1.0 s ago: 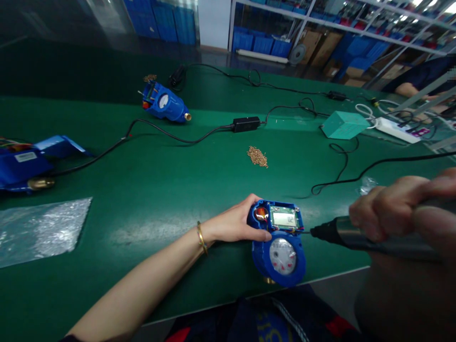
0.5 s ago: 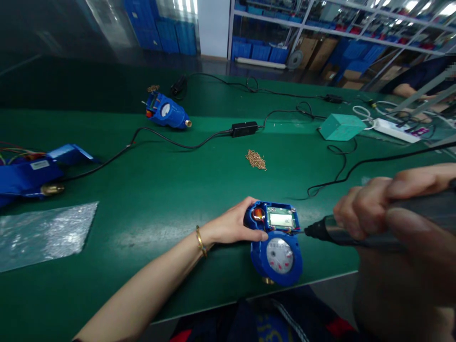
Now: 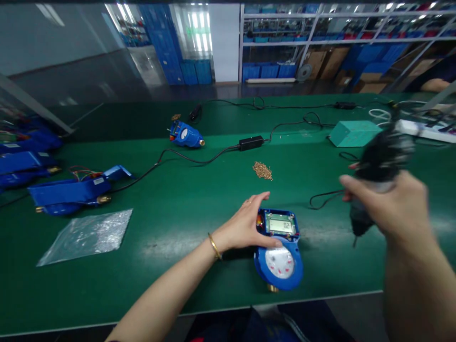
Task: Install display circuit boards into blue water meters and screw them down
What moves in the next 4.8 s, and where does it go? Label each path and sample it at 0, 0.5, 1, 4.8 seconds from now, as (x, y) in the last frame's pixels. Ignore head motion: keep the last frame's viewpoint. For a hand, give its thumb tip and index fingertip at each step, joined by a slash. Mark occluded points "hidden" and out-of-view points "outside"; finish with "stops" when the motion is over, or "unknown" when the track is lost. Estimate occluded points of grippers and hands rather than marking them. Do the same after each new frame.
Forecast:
blue water meter with fitted display: (278, 251) (292, 257) (294, 252) (210, 135)
black and silver electric screwdriver: (376, 181) (310, 211) stops
blue water meter with loose wires: (70, 195) (70, 195) (70, 195) (92, 202)
left hand: (283, 251)/(273, 195) (293, 244)/(289, 196) (291, 242)/(288, 196) (57, 194)/(54, 199)
right hand: (343, 176)/(354, 174) (287, 203)/(297, 199) (303, 228)/(301, 226) unknown

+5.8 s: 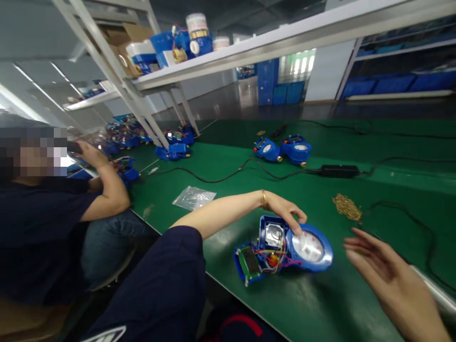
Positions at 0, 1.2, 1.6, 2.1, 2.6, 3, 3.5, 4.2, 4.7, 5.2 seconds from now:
blue water meter with loose wires: (296, 246) (328, 290) stops
display circuit board in blue holder: (248, 263) (287, 226) (319, 226) (306, 222) (308, 231) (307, 226) (310, 226) (319, 227) (321, 228) (324, 232)
left hand: (301, 237)/(298, 229) (284, 225)/(282, 231) (309, 227)/(308, 229) (299, 225)/(300, 226) (306, 226)/(304, 231) (304, 222)/(302, 226) (305, 224)/(304, 226) (305, 238)/(301, 244) (306, 240)/(303, 243) (308, 242)/(305, 248)
right hand: (347, 253)/(350, 234) (376, 297)/(364, 274) (321, 240)/(332, 243) (334, 248)/(333, 252) (336, 245)/(345, 256) (332, 228)/(335, 238) (322, 229)/(316, 214) (329, 238)/(332, 232) (331, 241)/(336, 235) (336, 238)/(338, 234)

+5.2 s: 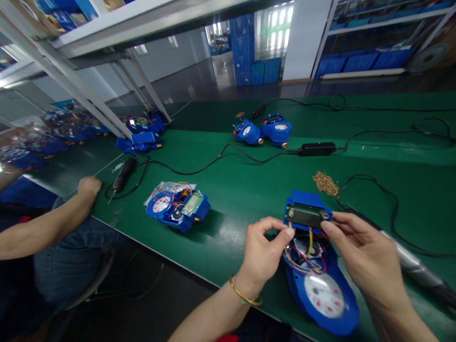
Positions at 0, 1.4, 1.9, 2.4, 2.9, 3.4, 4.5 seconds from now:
display circuit board in blue holder: (306, 213) (308, 215) (308, 217) (300, 213) (297, 211) (303, 214) (295, 220)
left hand: (294, 230)/(291, 237) (295, 230)/(292, 236) (299, 237)/(303, 199) (296, 235)/(291, 200) (290, 233)/(291, 202) (289, 232)/(300, 209) (290, 236)/(286, 206)
right hand: (321, 223)/(323, 217) (322, 223)/(320, 217) (324, 221)/(314, 217) (333, 238)/(325, 236) (306, 233)/(305, 238) (301, 234)/(311, 246) (308, 239)/(304, 242)

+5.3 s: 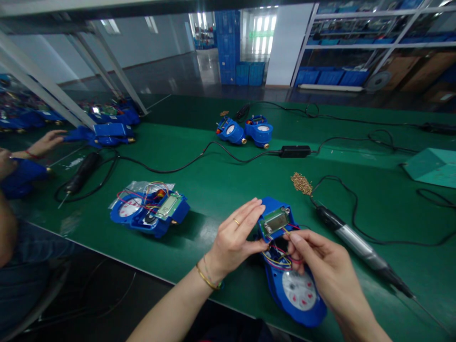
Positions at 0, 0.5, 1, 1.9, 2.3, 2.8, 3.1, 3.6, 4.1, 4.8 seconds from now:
left hand: (270, 238)/(268, 209) (269, 236)/(268, 208) (271, 239)/(267, 209) (270, 239)/(260, 210) (271, 237)/(258, 210) (275, 241)/(265, 216) (279, 244)/(275, 212) (289, 237)/(278, 215) (286, 234)/(275, 216) (288, 238)/(275, 216)
right hand: (290, 236)/(285, 245) (289, 237)/(287, 245) (289, 236)/(289, 246) (281, 239)/(281, 246) (279, 235)/(278, 246) (278, 238)/(285, 248) (277, 237)/(282, 246) (280, 238)/(284, 247) (282, 241)/(280, 243) (284, 238)/(285, 241)

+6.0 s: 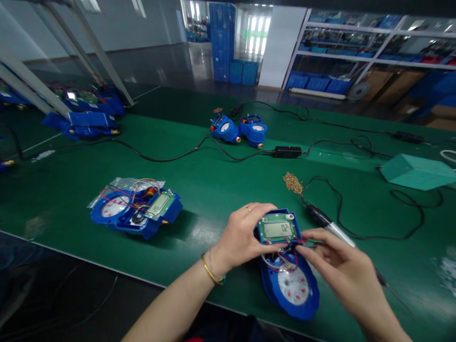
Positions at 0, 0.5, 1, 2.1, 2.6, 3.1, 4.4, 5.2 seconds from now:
right hand: (299, 247)/(299, 239) (305, 235)/(307, 245) (299, 232)/(298, 238) (291, 273)/(283, 247) (293, 249)/(288, 250) (288, 248)/(287, 256) (273, 247)/(276, 244) (285, 244)/(284, 253)

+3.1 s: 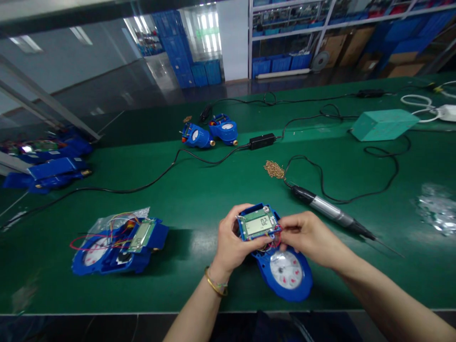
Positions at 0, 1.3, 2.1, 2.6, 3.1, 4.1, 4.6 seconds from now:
blue water meter with loose wires: (281, 259) (281, 259) (281, 259) (281, 259) (281, 259) (288, 287) (288, 302)
display circuit board in blue holder: (258, 223) (260, 221) (257, 226) (259, 229) (264, 225) (280, 262) (279, 275)
left hand: (274, 241)/(256, 210) (275, 236)/(257, 209) (273, 245)/(255, 211) (277, 244)/(257, 214) (281, 247)/(265, 211) (295, 283)/(280, 242) (297, 301)/(274, 250)
right hand: (273, 240)/(274, 248) (261, 243)/(263, 239) (269, 238)/(271, 246) (270, 236)/(277, 247) (276, 224)/(281, 236) (285, 252)/(269, 249) (283, 258)/(272, 260)

